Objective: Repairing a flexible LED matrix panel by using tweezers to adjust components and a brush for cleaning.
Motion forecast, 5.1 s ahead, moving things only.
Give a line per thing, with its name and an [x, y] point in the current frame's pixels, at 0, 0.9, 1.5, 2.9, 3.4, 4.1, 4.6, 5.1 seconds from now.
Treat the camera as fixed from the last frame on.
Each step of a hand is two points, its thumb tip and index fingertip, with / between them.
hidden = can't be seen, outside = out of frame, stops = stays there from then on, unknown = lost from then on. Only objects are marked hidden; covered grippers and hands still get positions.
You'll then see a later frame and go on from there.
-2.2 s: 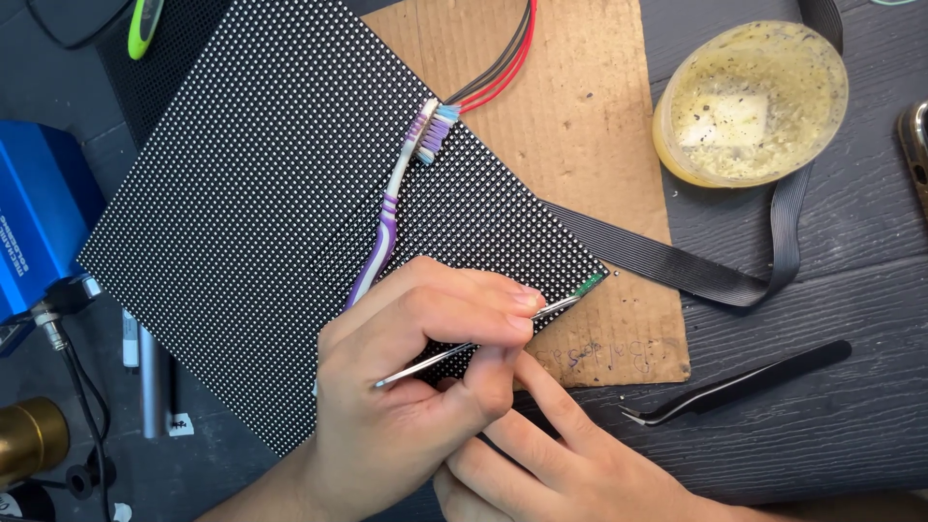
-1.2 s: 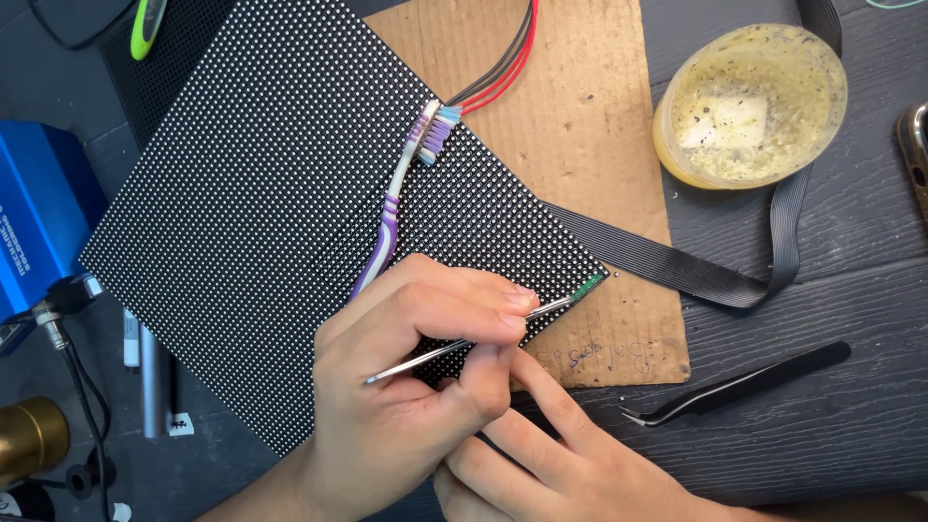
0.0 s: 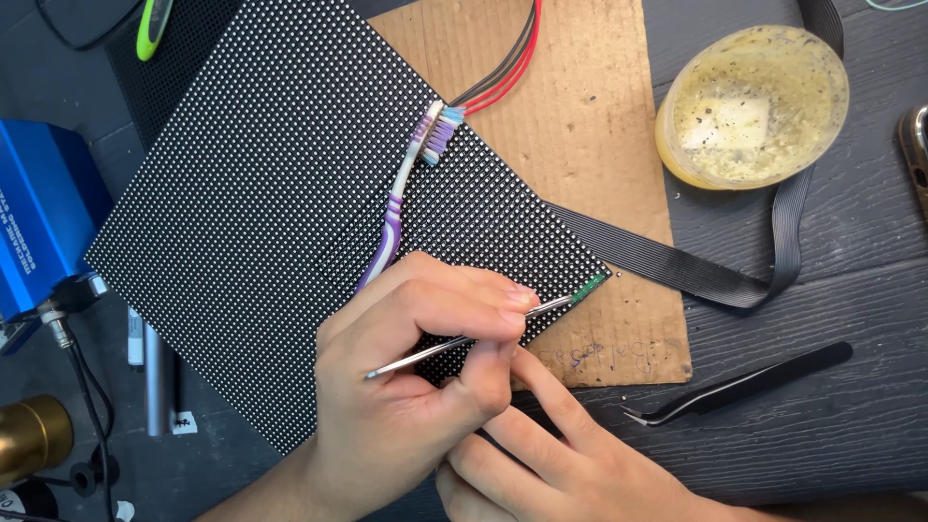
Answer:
silver tweezers: [464, 341] [463, 341] [221, 336] hidden [50, 408] hidden hidden [178, 291]
purple and white toothbrush: [393, 215] [393, 215] [393, 215] [226, 270] [338, 383] [428, 188] [454, 211] [472, 214]
left hand: [505, 313]/[514, 322] [504, 316]/[514, 325] [192, 430]/[355, 366] [156, 399]/[115, 352] [261, 459]/[193, 470] [355, 167]/[281, 248] [395, 186]/[324, 265] [474, 206]/[394, 250]
right hand: [477, 456]/[442, 448] [476, 457]/[444, 448] outside/[440, 515] unknown

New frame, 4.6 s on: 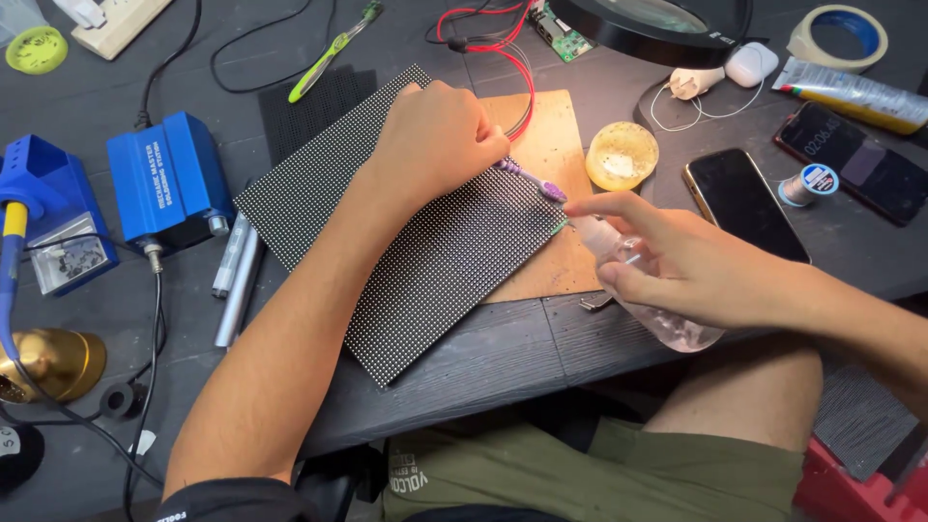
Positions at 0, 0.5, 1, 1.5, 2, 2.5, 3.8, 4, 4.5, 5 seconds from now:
silver tweezers: hidden [376, 168] [381, 170] [387, 173] [393, 175] [403, 164] [398, 167] stops
purple and white toothbrush: [502, 164] [508, 169] [515, 181] [508, 176] [517, 172] [522, 187] [519, 183] [511, 195] [507, 184] [518, 172]
clear spray bottle: [650, 287] [513, 363] [501, 355] [499, 354] stops
left hand: [491, 134]/[458, 159] [524, 144]/[483, 164] [523, 145]/[491, 169] [517, 135]/[486, 163] [524, 134]/[494, 158] [534, 144]/[502, 165] [526, 137]/[496, 160] [526, 146]/[489, 170] [525, 140]/[493, 161] [534, 134]/[506, 157]
right hand: [601, 272]/[566, 220] [505, 380]/[466, 296] [495, 370]/[474, 293] [495, 372]/[479, 300] [493, 372]/[480, 301] [490, 372]/[478, 302] [486, 370]/[476, 299] stops

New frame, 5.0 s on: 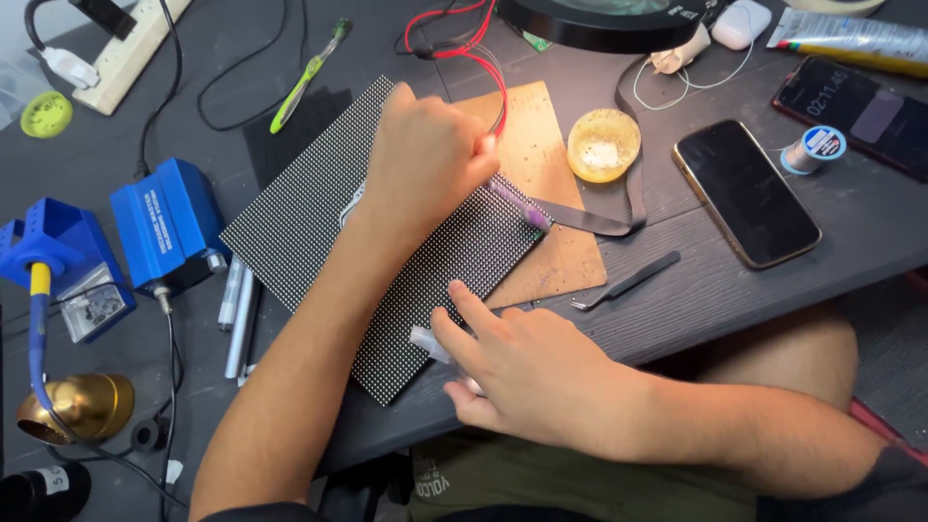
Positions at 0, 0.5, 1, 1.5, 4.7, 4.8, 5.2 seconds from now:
silver tweezers: [355, 202] hidden hidden hidden [489, 210] stops
purple and white toothbrush: [486, 181] [484, 183] [486, 172] [399, 116] hidden [431, 131] [431, 131]
left hand: [491, 144]/[467, 170] [488, 148]/[461, 175] [484, 138]/[460, 170] [428, 83]/[378, 131] [512, 200]/[521, 197] stops

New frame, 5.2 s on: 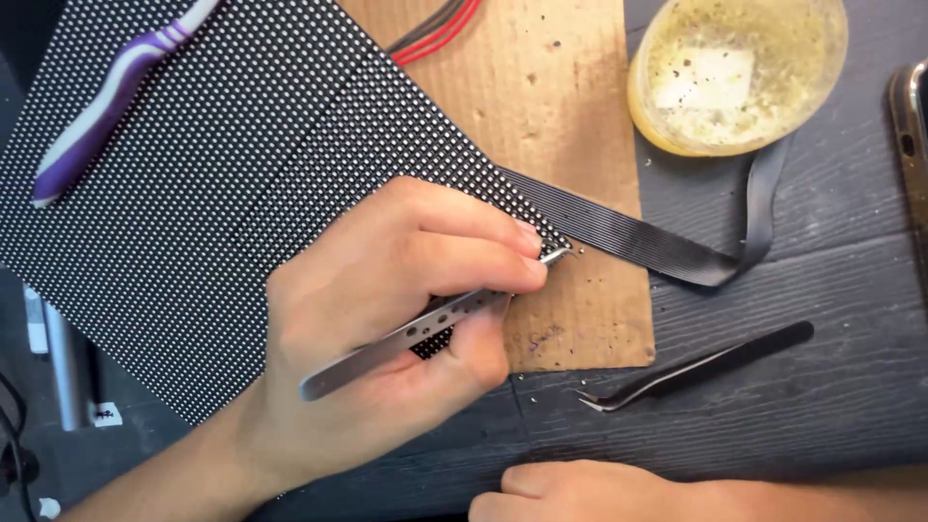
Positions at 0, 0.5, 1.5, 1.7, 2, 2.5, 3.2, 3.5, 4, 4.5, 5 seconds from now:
right hand: [506, 510]/outside [506, 506]/[522, 517] [510, 513]/[513, 519] stops

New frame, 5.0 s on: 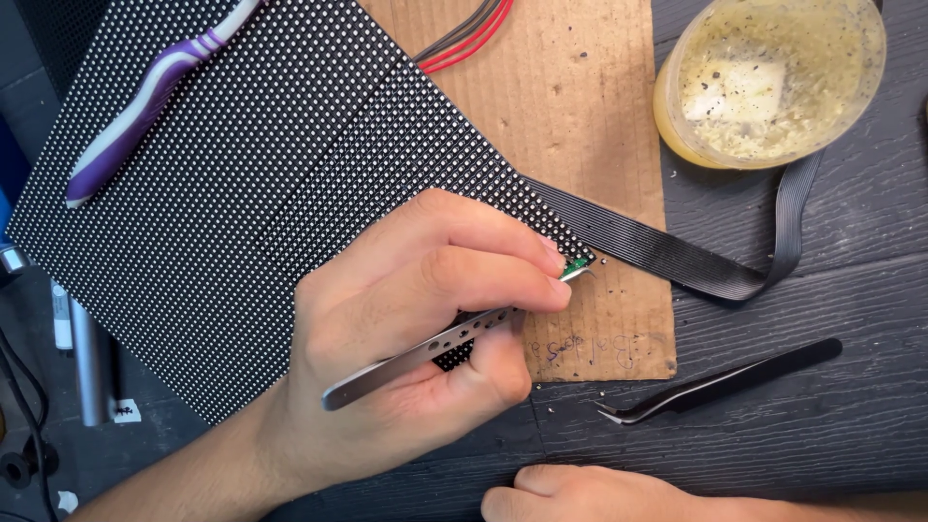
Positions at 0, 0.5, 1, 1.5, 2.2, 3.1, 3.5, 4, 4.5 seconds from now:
silver tweezers: [460, 334] [460, 334] [461, 334] [459, 336] [403, 338] [468, 425] stops
left hand: [514, 294]/[554, 295] [510, 298]/[550, 300] [506, 302]/[554, 297] [502, 307]/[550, 303] [472, 309]/[496, 303] [506, 360]/[515, 365] [511, 357]/[519, 362] [515, 359]/[515, 363] [506, 358]/[515, 363]

